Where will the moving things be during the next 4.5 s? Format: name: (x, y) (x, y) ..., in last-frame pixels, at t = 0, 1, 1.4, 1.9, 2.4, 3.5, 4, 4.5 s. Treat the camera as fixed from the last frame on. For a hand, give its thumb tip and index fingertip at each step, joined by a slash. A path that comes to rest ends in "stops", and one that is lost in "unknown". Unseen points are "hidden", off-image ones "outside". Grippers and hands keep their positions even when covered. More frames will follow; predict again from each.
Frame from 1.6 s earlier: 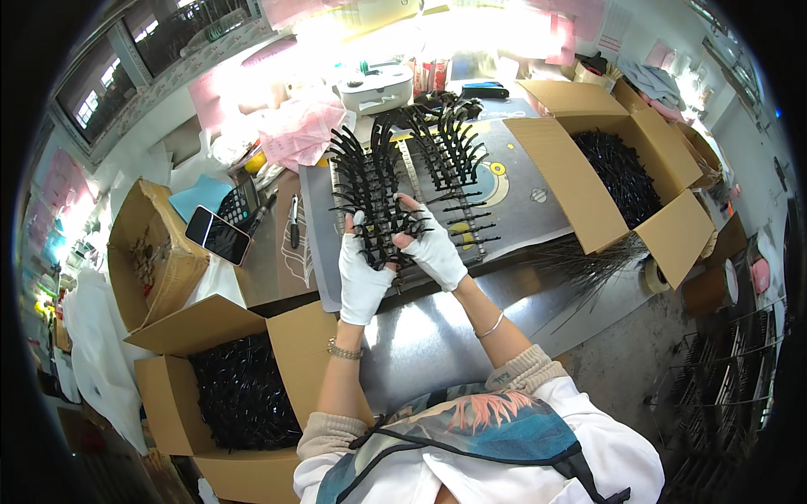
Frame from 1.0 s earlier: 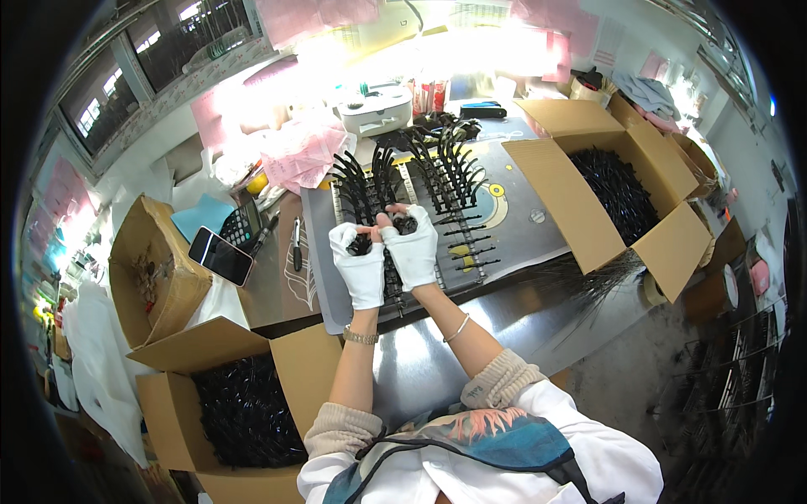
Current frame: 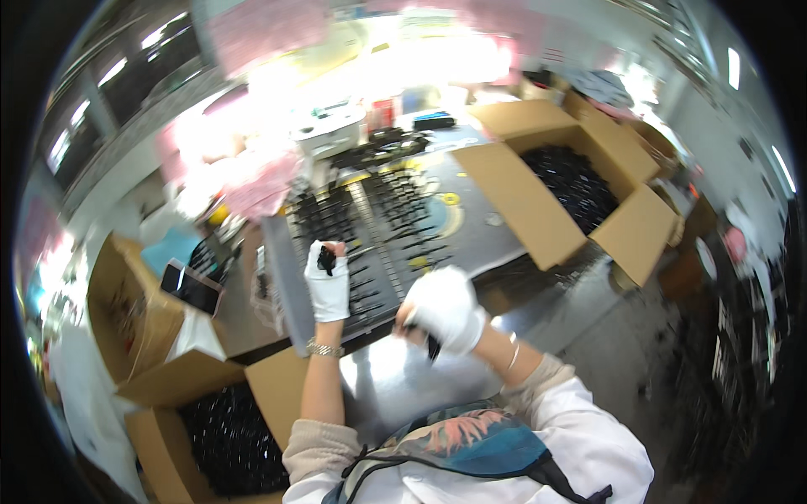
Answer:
bunch of black eyeglass temples: (327, 260) (277, 312) hidden hidden hidden hidden hidden hidden
bunch of black eyeglass temples: (381, 199) (381, 199) (381, 199) (373, 186) (368, 173) stops
bunch of black eyeglass temples: (411, 193) (411, 193) (411, 193) (406, 175) (403, 154) (427, 161) (539, 83) hidden
left hand: (342, 244)/(337, 248) (281, 287)/(283, 293) (245, 419)/(209, 395) (396, 191)/(360, 187) (383, 172)/(370, 157) (375, 165)/(371, 170) stops
right hand: (393, 329)/(406, 314) (450, 318)/(458, 318) (440, 302)/(443, 301) (390, 190)/(423, 168) (386, 160)/(421, 134) (401, 189)/(407, 173) (520, 94)/(541, 101) (441, 263)/(448, 230)

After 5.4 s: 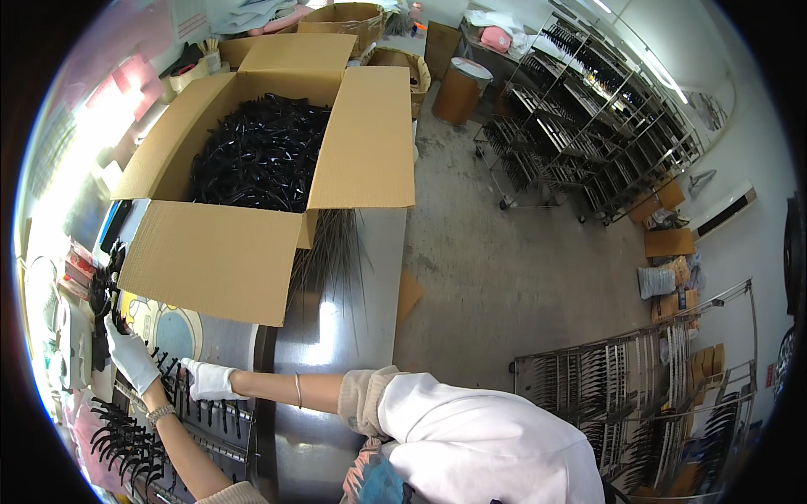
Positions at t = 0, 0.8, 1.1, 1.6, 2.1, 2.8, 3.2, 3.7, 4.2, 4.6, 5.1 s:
metal rack with pegs: (189, 431) (189, 431) (189, 431) (189, 431) (189, 431) (189, 431) (189, 431) (177, 434) (177, 446) (180, 440) (180, 438)
bunch of black eyeglass temples: (119, 323) (108, 391) (106, 428) outside hidden hidden hidden hidden hidden hidden hidden
single black eyeglass temple: hidden hidden hidden hidden hidden (150, 399) (150, 399) (174, 399) (204, 398) (232, 395) hidden
left hand: (123, 326)/(108, 315) (101, 377)/(105, 375) (91, 409)/(96, 416) outside outside outside outside (259, 454)/(244, 459) (252, 465)/(248, 474) (254, 456)/(235, 462) outside
right hand: (194, 392)/(177, 363) (193, 391)/(178, 370) (188, 377)/(180, 346) (133, 358)/(134, 354) (168, 383)/(169, 374) outside/(229, 496) (174, 337)/(177, 334) (169, 371)/(169, 374) (172, 367)/(174, 368) (239, 384)/(242, 376) (212, 465)/(206, 452)

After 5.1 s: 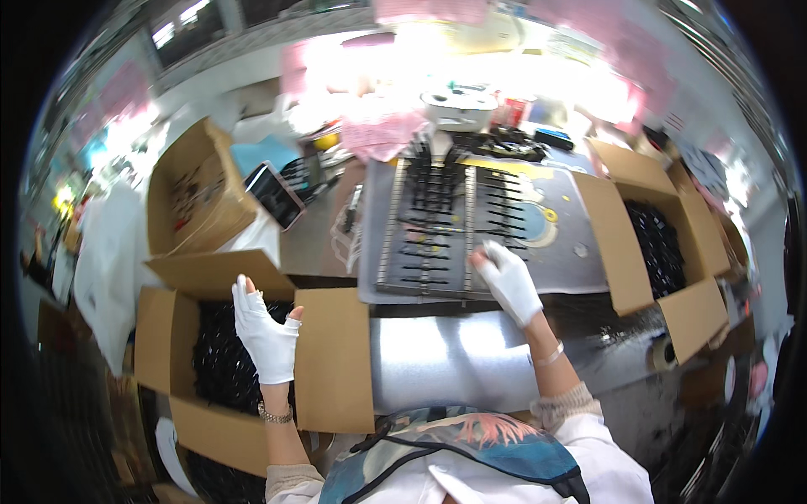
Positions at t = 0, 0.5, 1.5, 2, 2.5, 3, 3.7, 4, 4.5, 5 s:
metal rack with pegs: (467, 229) (467, 229) (467, 229) (467, 229) (467, 229) (467, 229) (466, 227) (456, 208) (477, 348) (480, 387)
bunch of black eyeglass temples: (420, 174) (424, 149) (400, 165) (465, 175) (397, 168) (301, 293) hidden hidden hidden hidden
bunch of black eyeglass temples: (448, 176) (461, 157) (461, 173) (558, 263) (614, 329) (662, 226) hidden hidden hidden hidden
left hand: (297, 299)/(265, 272) (441, 155)/(425, 138) (417, 150)/(417, 163) (472, 174)/(471, 174) (385, 135)/(390, 138) (307, 273)/(293, 297) (272, 361)/(242, 335) (372, 364)/(370, 347) (518, 389)/(518, 385) (522, 409)/(520, 420)
right hand: (471, 258)/(475, 253) (440, 160)/(474, 154) (461, 155)/(452, 170) (539, 253)/(535, 283) (589, 318)/(584, 338) (648, 227)/(653, 226) (456, 302)/(460, 293) (463, 240)/(472, 231) (499, 336)/(510, 331) (489, 362)/(495, 356)

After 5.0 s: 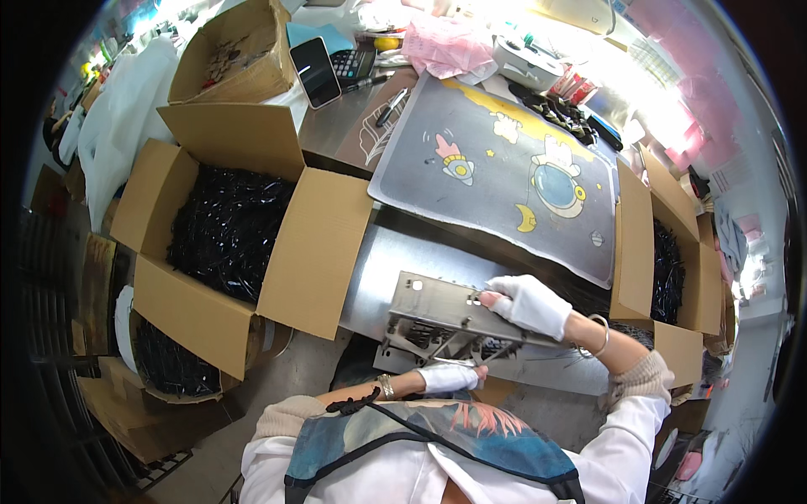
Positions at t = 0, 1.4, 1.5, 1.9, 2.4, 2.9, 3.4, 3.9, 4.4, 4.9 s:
metal rack with pegs: (460, 328) (133, 369) (134, 367) (112, 333) (109, 336) (116, 343) (126, 312) (145, 303) (134, 286) (227, 383)
thin metal rod: hidden (163, 281) (208, 230) (247, 357) (242, 349) (305, 359) (382, 366) (462, 365) hidden hidden
left hand: (490, 371)/(482, 383) (127, 385)/(124, 402) (127, 383)/(123, 395) (106, 358)/(105, 374) (98, 351)/(98, 363) (105, 363)/(104, 371) (106, 339)/(100, 338) (123, 328)/(117, 329) (115, 354)/(107, 364) (216, 444)/(215, 453)
right hand: (483, 300)/(489, 298) (220, 219)/(218, 224) (261, 160)/(254, 168) (163, 342)/(164, 336) (157, 332)/(155, 306) (153, 324)/(161, 313) (156, 365)/(153, 361) (490, 296)/(483, 301) (532, 318)/(530, 322) (465, 287)/(462, 287)

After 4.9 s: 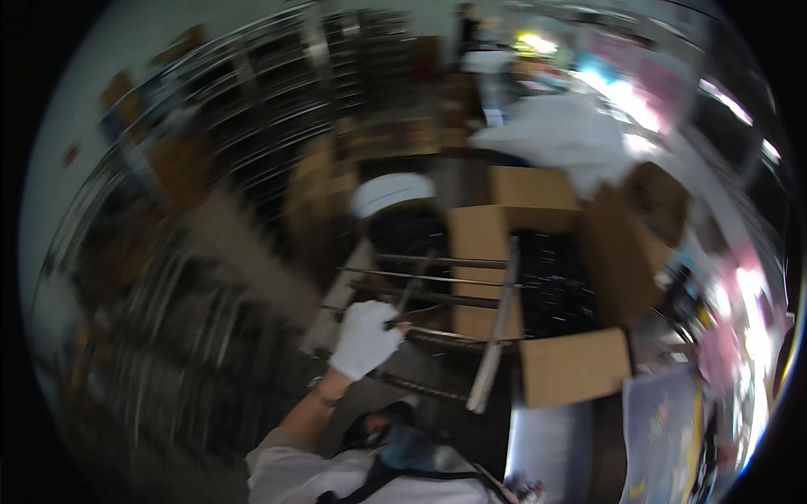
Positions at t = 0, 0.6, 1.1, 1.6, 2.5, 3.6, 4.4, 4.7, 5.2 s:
metal rack with pegs: (419, 315) (264, 425) (178, 431) (115, 385) (125, 364) hidden hidden hidden hidden
metal rack with pegs: hidden (212, 411) (212, 411) (212, 411) (211, 410) (460, 442) (675, 421) stops
left hand: (407, 325)/(393, 323) (222, 428)/(222, 434) (123, 432)/(121, 442) (81, 371)/(82, 378) (212, 394)/(209, 399) (408, 443)/(406, 457) (575, 465)/(580, 463) (618, 449)/(627, 437) (645, 454)/(679, 421)
right hand: (545, 482)/(542, 481) (430, 391)/(428, 393) (330, 396)/(336, 395) (357, 394)/(361, 391) (387, 419)/(388, 415) outside/(525, 479) (629, 433)/(645, 421) (611, 446)/(621, 448) (642, 456)/(655, 479)

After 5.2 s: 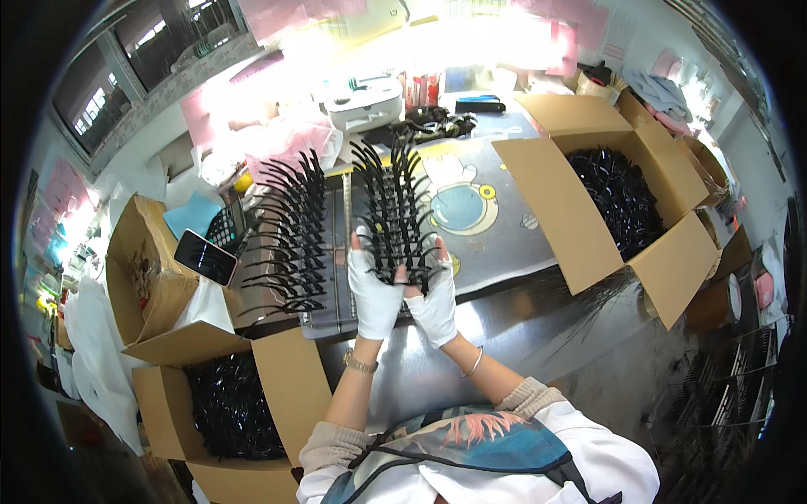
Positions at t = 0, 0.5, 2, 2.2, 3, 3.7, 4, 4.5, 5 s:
bunch of black eyeglass temples: (377, 252) (373, 247) (381, 243) (401, 244) (327, 265) hidden hidden hidden hidden
bunch of black eyeglass temples: (421, 258) (432, 241) (622, 147) hidden hidden hidden hidden hidden hidden
bunch of black eyeglass temples: (371, 179) (371, 179) (371, 179) (371, 179) (371, 179) (371, 179) (364, 181) (355, 170) (361, 168)
bunch of black eyeglass temples: (406, 176) (406, 176) (406, 176) (406, 176) (406, 176) (406, 176) (402, 170) (415, 151) (416, 195)
left hand: (401, 269)/(353, 233) (393, 230)/(386, 233) (394, 225)/(388, 237) (414, 231)/(403, 231) (335, 230)/(351, 251) (297, 371)/(284, 356) (389, 188)/(342, 168) (378, 158)/(371, 170) (381, 155)/(373, 167)
right hand: (402, 280)/(438, 238) (401, 230)/(424, 225) (610, 147)/(624, 141) (491, 259)/(493, 248) (424, 254)/(406, 259) (430, 248)/(445, 225) (384, 183)/(435, 157) (405, 146)/(409, 151) (447, 158)/(448, 176)

